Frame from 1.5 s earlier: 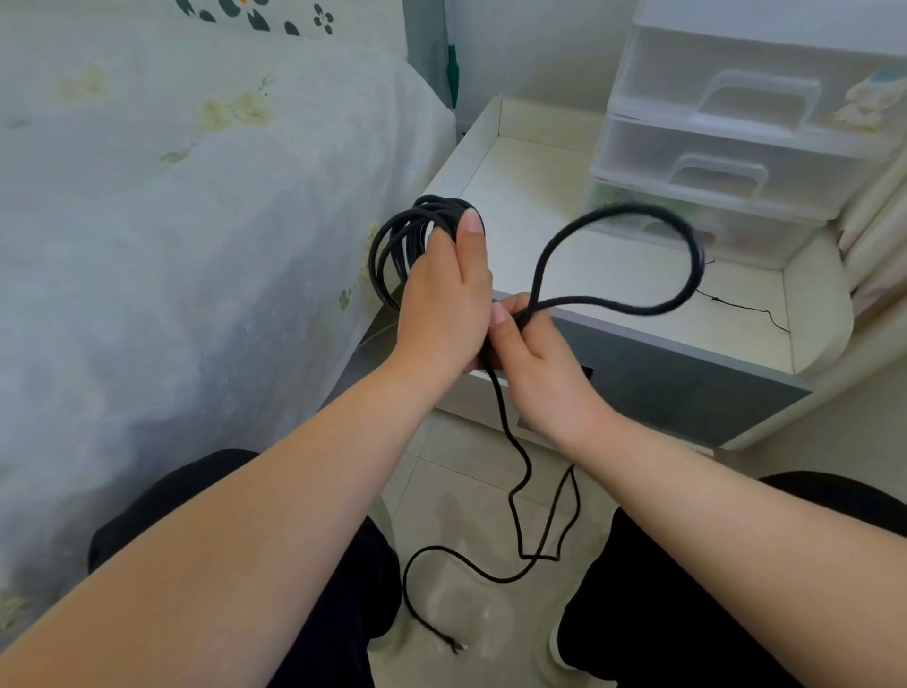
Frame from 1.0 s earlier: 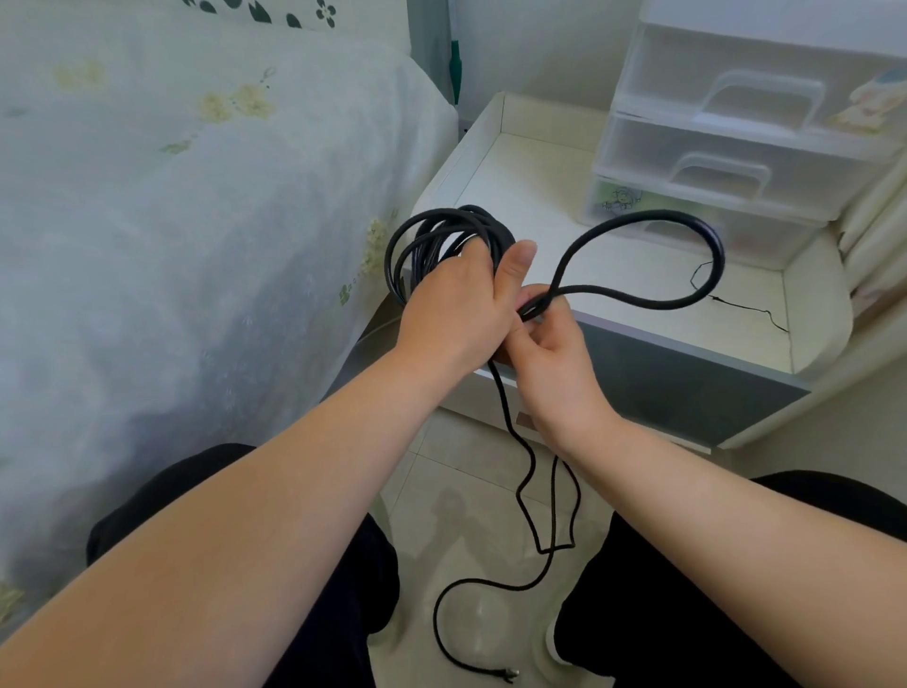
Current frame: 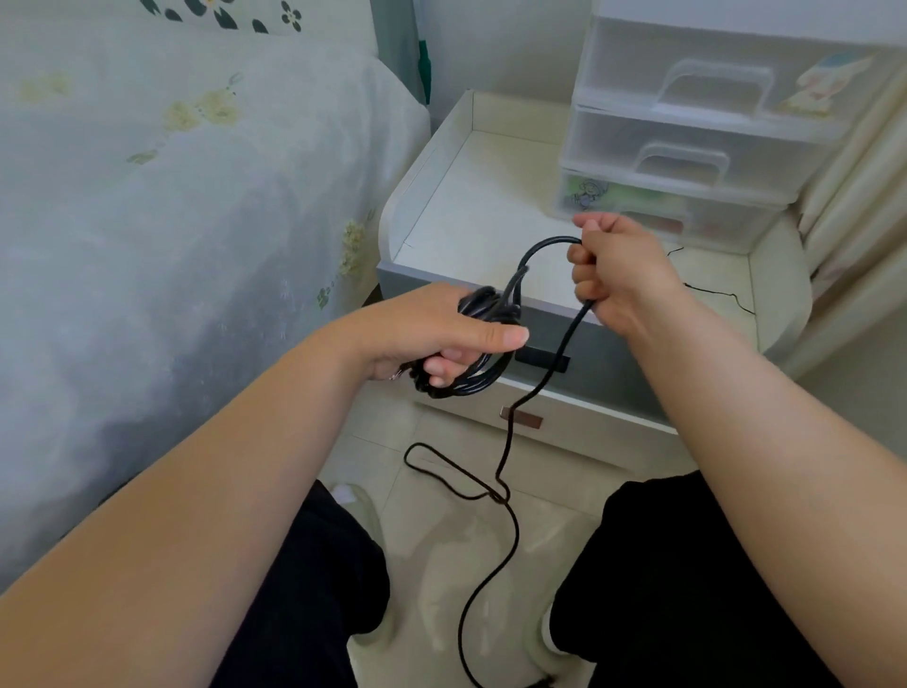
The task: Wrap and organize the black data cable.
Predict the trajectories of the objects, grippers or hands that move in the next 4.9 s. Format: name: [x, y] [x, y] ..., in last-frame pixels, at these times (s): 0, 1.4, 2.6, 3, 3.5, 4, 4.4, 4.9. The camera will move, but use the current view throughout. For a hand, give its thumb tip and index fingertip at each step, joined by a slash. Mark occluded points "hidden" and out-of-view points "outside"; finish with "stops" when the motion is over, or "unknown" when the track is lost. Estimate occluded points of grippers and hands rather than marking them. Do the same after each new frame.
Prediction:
black data cable: [475, 333] [484, 345] [499, 341] [505, 289] [407, 236] [357, 239] [365, 188] [452, 239]
left hand: [530, 342]/[482, 343] [530, 256]/[501, 346] [529, 240]/[517, 352] [482, 216]/[494, 260] [376, 216]/[378, 199] [312, 211]/[334, 206] [393, 147]/[420, 202] [534, 269]/[479, 277]
right hand: [590, 236]/[576, 225] [557, 293]/[563, 326] [569, 286]/[564, 308] [672, 201]/[571, 244] [633, 231]/[626, 247] [483, 398]/[470, 383] [459, 355]/[433, 350] [477, 380]/[452, 378]

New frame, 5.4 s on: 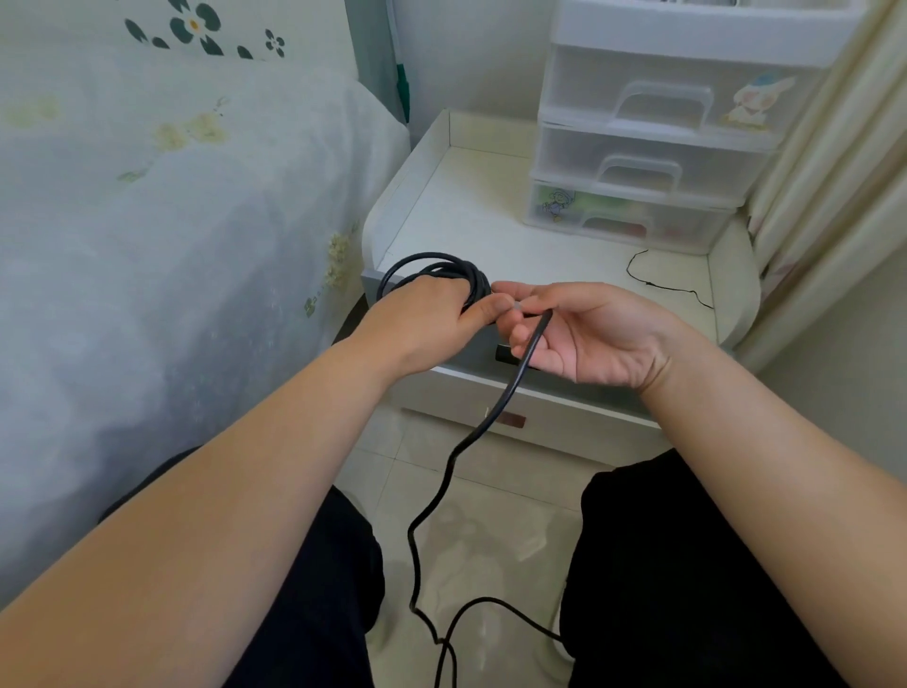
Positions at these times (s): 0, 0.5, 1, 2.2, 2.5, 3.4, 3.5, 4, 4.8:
black data cable: [437, 278] [456, 317] [461, 352] [449, 304] [443, 302] [284, 190] [310, 197] [391, 233] [442, 285]
left hand: [508, 294]/[465, 319] [488, 358]/[450, 351] [488, 302]/[465, 334] [465, 258]/[440, 293] [436, 223]/[423, 275] [310, 141]/[329, 201] [362, 152]/[354, 204] [479, 250]/[423, 255] [481, 322]/[461, 323]
right hand: [512, 312]/[495, 298] [550, 265]/[539, 232] [503, 289]/[487, 242] [499, 244]/[489, 294] [486, 261]/[517, 293] [406, 363]/[403, 372] [423, 332]/[421, 361] [442, 305]/[462, 349] [492, 259]/[497, 304]

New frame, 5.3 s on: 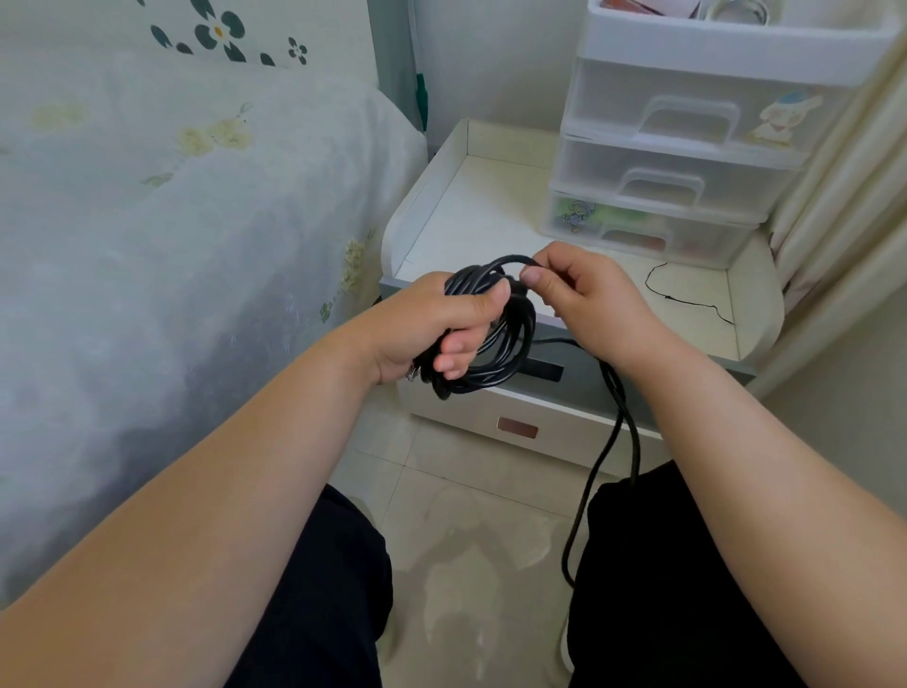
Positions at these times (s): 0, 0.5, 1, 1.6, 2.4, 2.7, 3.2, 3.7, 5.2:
black data cable: [475, 329] [484, 313] [404, 263] [448, 250] [476, 358] [475, 353] [421, 297] [419, 286] [415, 242]
left hand: [519, 288]/[476, 331] [463, 204]/[487, 291] [345, 193]/[378, 226] [513, 246]/[488, 273] [516, 264]/[530, 346] [549, 292]/[531, 357] [480, 349]/[442, 334] [472, 328]/[449, 310] [490, 217]/[454, 247]
right hand: [521, 269]/[529, 286] [509, 317]/[494, 316] [470, 405]/[453, 389] [464, 392]/[440, 357] [521, 304]/[512, 327] [569, 249]/[540, 295] [579, 228]/[514, 300] [546, 307]/[527, 274] [477, 356]/[461, 376]

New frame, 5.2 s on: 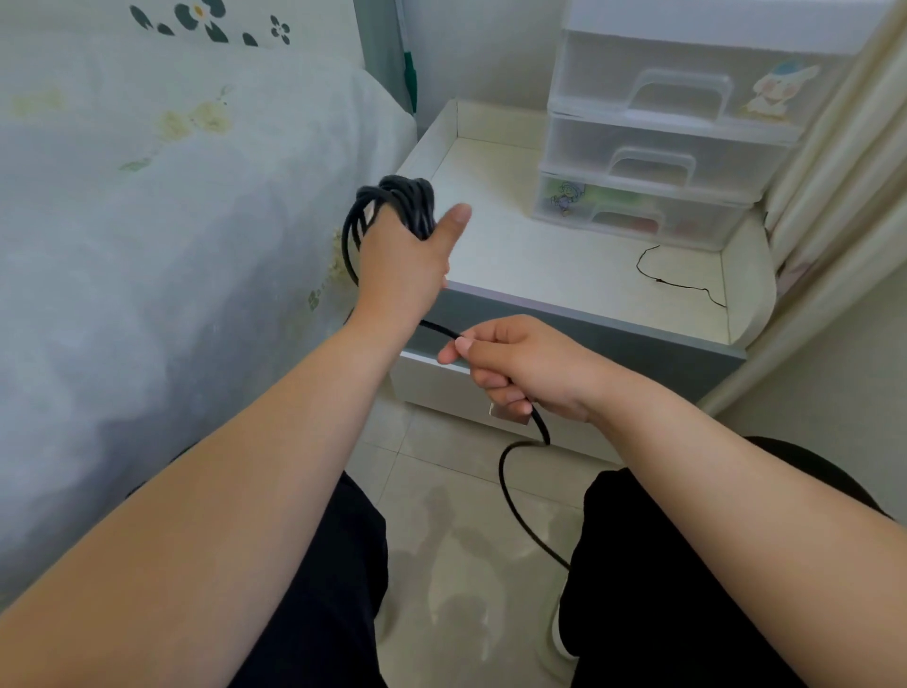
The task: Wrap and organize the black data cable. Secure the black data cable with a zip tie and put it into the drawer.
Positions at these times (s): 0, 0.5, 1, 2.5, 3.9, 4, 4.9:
black data cable: [390, 224] [480, 327] [487, 286] [484, 364] [554, 316] [546, 310] [501, 277]
left hand: [467, 196]/[432, 230] [544, 328]/[484, 354] [424, 166]/[481, 256] [542, 319]/[507, 351] [531, 294]/[531, 288] [522, 291]/[523, 286] [471, 272]/[473, 271]
right hand: [456, 341]/[439, 361] [524, 261]/[562, 299] [543, 245]/[550, 281] [503, 320]/[518, 305] [539, 268]/[557, 253] [555, 237]/[550, 246] [633, 251]/[659, 243]

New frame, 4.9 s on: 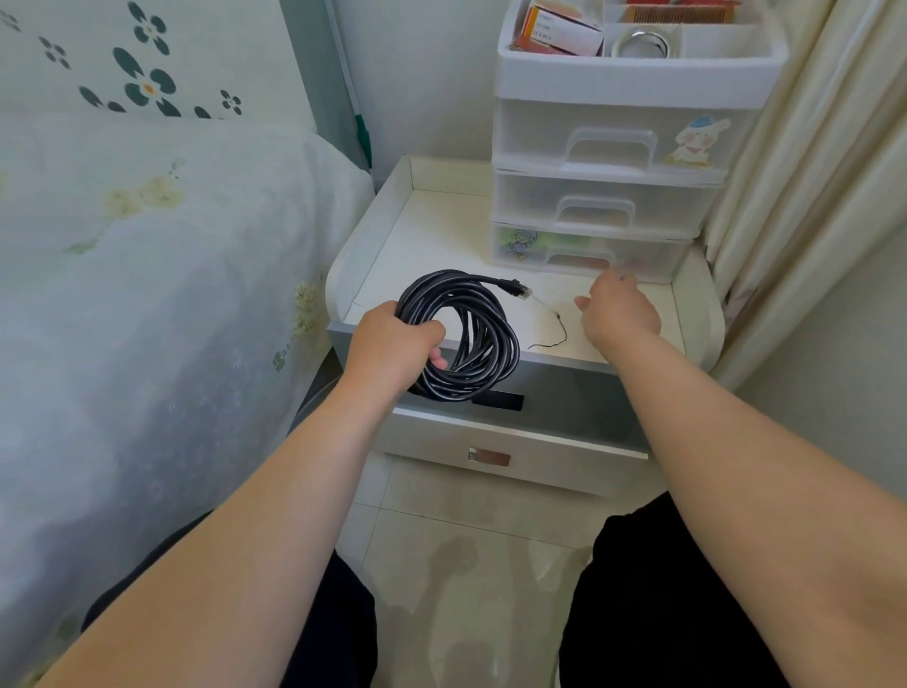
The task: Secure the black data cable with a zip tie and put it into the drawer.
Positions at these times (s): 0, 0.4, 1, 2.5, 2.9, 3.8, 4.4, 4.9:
black data cable: [458, 335] [446, 341] [433, 326] [460, 313] [461, 314] [465, 311] [454, 352] [430, 393]
thin black twist tie: [556, 315] [543, 315] [580, 223] [462, 289] [463, 295] [454, 280] [448, 289] [451, 345]
left hand: [428, 333]/[429, 332] [417, 336]/[419, 336] [406, 327]/[408, 328] [453, 305]/[443, 323] [451, 296]/[441, 317] [457, 306]/[445, 308] [449, 324]/[429, 318] [445, 365]/[428, 338]
right hand: [587, 292]/[611, 282] [546, 309]/[572, 295] [576, 228]/[575, 233] [461, 285]/[467, 309] [462, 293]/[452, 318] [463, 308]/[463, 330] [450, 322]/[459, 325] [447, 355]/[447, 328]

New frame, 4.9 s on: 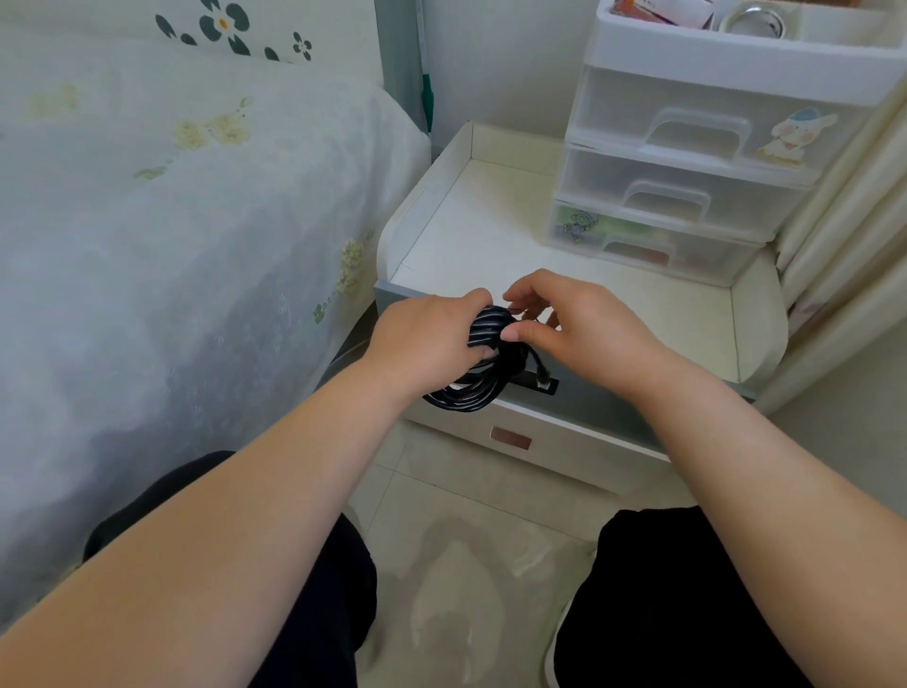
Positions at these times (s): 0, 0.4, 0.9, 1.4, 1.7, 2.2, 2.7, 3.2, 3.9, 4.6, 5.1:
black data cable: [476, 360] [464, 382] [468, 390] [487, 380] [467, 381] [465, 393] [472, 379] [448, 385] [475, 383] [472, 378] [490, 385]
thin black twist tie: [506, 315] [500, 339] [504, 338] [503, 358] [505, 348] [497, 349] [496, 344] [494, 339] [504, 331] [518, 334] [528, 334]
left hand: [496, 335]/[482, 306] [489, 357]/[482, 326] [510, 372]/[491, 334] [493, 366]/[478, 331] [495, 365]/[477, 328] [504, 378]/[490, 345] [493, 364]/[467, 334] [488, 368]/[464, 349] [510, 367]/[496, 330] [510, 371]/[492, 348] [530, 379]/[517, 359]
right hand: [503, 324]/[504, 297] [493, 349]/[497, 345] [495, 325]/[510, 333] [505, 352]/[509, 364] [504, 329]/[503, 329] [491, 356]/[508, 352] [506, 330]/[529, 359] [500, 352]/[487, 337] [504, 329]/[506, 323] [529, 320]/[515, 319] [531, 328]/[532, 334]

